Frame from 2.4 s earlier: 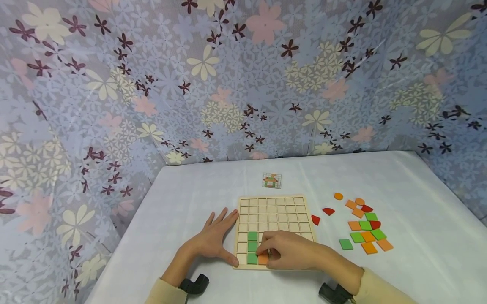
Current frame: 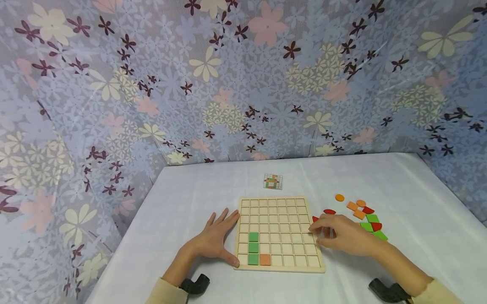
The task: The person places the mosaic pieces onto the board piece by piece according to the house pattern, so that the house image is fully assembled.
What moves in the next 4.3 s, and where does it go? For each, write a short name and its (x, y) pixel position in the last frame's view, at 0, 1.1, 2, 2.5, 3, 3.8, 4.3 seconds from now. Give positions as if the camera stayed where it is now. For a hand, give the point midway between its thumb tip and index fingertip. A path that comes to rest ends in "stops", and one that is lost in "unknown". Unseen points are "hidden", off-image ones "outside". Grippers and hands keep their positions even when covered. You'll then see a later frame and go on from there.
orange square tile: (355, 227) (355, 227) (351, 224) (340, 225) (325, 230) (310, 235) (303, 237)
right hand: (318, 236) (351, 223) (352, 223) (343, 224) (328, 229) (311, 234) (304, 237)

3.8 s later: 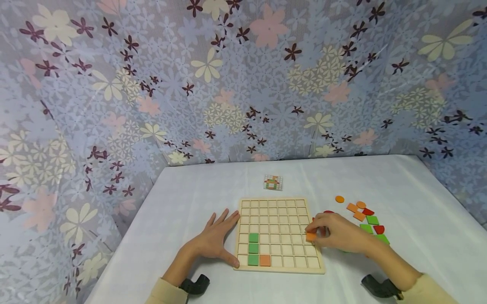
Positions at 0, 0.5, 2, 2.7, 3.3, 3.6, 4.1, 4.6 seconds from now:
orange square tile: (311, 237) (304, 239) (278, 257) (277, 260) stops
right hand: (312, 236) (305, 239) (281, 256) (279, 261) (291, 253) (302, 248) (321, 243) (344, 233)

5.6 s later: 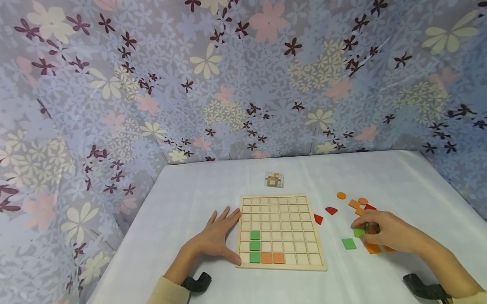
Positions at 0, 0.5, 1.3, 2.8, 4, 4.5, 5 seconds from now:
lime green square tile: (359, 232) (359, 232) (342, 236) (308, 246) (290, 258) stops
right hand: (358, 232) (357, 233) (343, 234) (310, 245) (292, 258) (302, 246) (328, 230)

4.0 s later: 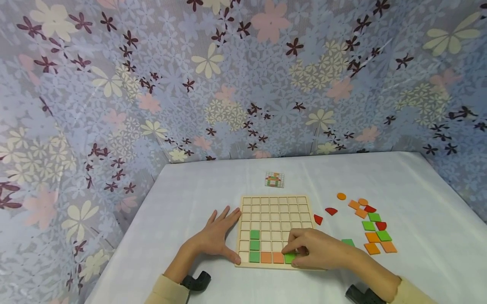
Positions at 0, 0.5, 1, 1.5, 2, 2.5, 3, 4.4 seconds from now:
lime green square tile: (369, 225) (369, 225) (369, 225) (369, 225) (369, 225) (366, 223) (366, 223) (341, 228)
right hand: (292, 258) (302, 246) (328, 230) (351, 221) (363, 220) (364, 221) (366, 221) (342, 227)

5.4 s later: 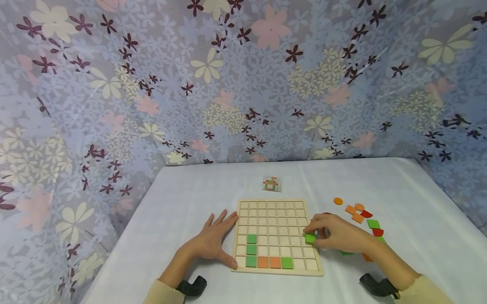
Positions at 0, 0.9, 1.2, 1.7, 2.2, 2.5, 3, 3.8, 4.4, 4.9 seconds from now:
lime green square tile: (310, 239) (292, 245) (288, 247) (285, 249) stops
right hand: (312, 238) (294, 244) (290, 247) (287, 248) (289, 246) (300, 239) (319, 236) (347, 235) (369, 235) (377, 233)

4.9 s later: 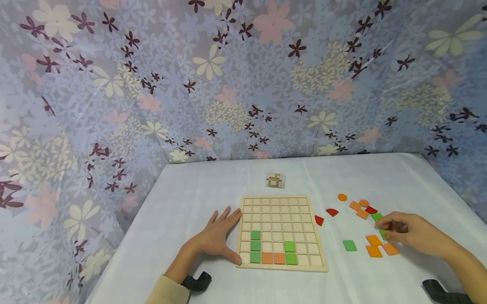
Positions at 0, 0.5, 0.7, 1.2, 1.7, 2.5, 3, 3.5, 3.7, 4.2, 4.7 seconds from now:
lime green square tile: (385, 234) (384, 234) (384, 233) (382, 233) (379, 228) (358, 223) (342, 222) (327, 223) (322, 224) (311, 227) (302, 229)
right hand: (382, 229) (382, 232) (382, 231) (381, 233) (378, 228) (358, 222) (342, 222) (330, 223) (324, 224) (312, 226) (303, 228)

